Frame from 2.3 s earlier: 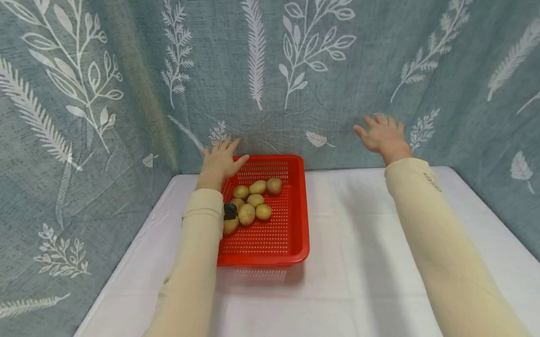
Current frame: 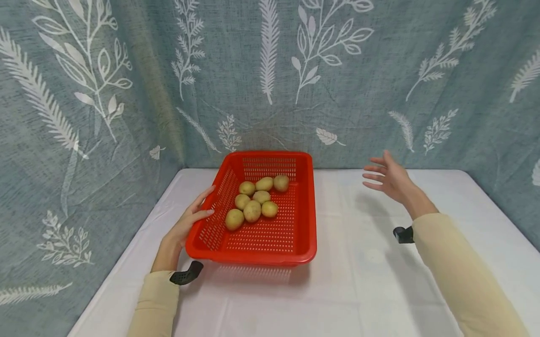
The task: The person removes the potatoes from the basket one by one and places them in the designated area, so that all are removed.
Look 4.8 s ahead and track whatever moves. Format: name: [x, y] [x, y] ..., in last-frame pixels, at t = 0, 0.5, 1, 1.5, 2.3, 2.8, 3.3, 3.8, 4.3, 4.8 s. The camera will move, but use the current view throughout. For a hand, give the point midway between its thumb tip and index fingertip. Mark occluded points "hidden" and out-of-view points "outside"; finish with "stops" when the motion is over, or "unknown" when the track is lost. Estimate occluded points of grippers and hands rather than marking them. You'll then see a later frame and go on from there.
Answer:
right hand: [363, 154] [336, 140] [309, 136] [287, 137] [275, 149] [268, 152] [277, 156] [278, 164] [274, 172] [272, 178]

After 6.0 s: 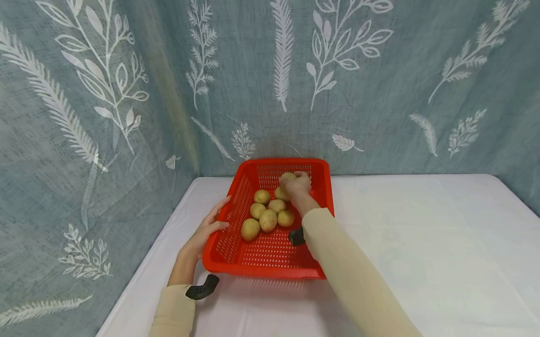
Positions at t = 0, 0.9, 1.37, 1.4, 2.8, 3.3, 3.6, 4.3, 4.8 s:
brownish potato: [288, 182] [301, 159] [317, 157] [318, 158] [360, 191] [363, 203] stops
right hand: [277, 176] [291, 152] [306, 150] [308, 150] [346, 183] [347, 195] [348, 200] [349, 199] [351, 195]

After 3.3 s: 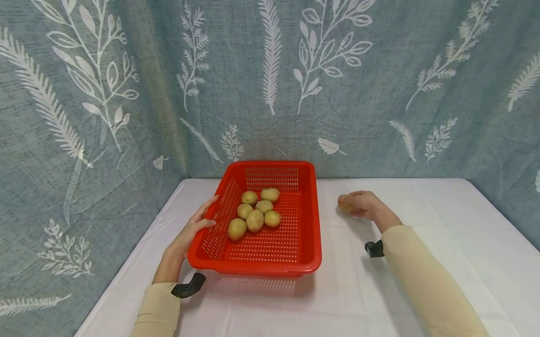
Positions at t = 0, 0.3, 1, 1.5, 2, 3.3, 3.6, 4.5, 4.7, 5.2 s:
right hand: [332, 196] [333, 201] [334, 200] [336, 196] [348, 183] [300, 142] [287, 146] [268, 164] [269, 163] [264, 162]

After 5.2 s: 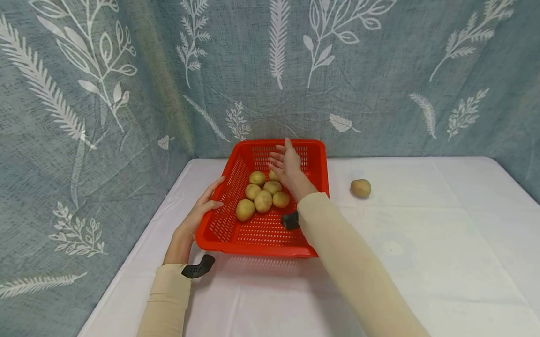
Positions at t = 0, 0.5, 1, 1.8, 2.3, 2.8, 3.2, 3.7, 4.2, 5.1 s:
small round yellow potato: [281, 199] [281, 199] [281, 199] [281, 199] [281, 200] [279, 193] [279, 189] [280, 177] [279, 163] [316, 138]
right hand: [271, 143] [273, 149] [274, 171] [270, 187] [267, 191] [264, 185] [266, 180] [266, 171] [268, 155] [306, 129]

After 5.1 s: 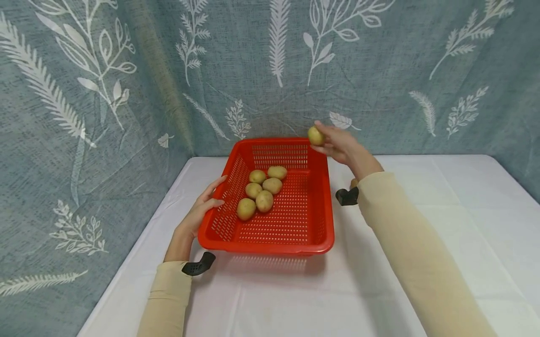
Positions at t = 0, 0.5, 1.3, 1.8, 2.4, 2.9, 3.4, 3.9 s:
small round yellow potato: [316, 136] [350, 137] [380, 171] [377, 183] stops
right hand: [306, 127] [338, 127] [367, 163] [363, 173] [360, 176] [368, 173] [378, 171] [390, 164]

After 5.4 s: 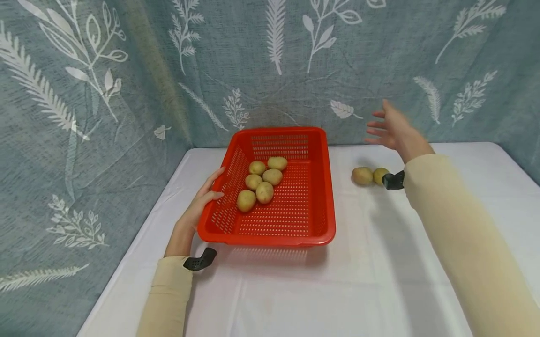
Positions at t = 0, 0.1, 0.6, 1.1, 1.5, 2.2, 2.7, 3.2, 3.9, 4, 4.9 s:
right hand: [364, 107] [359, 107] [338, 99] [313, 106] [297, 111] [279, 119] [281, 125] [285, 132] [270, 158] [270, 161] [265, 160]

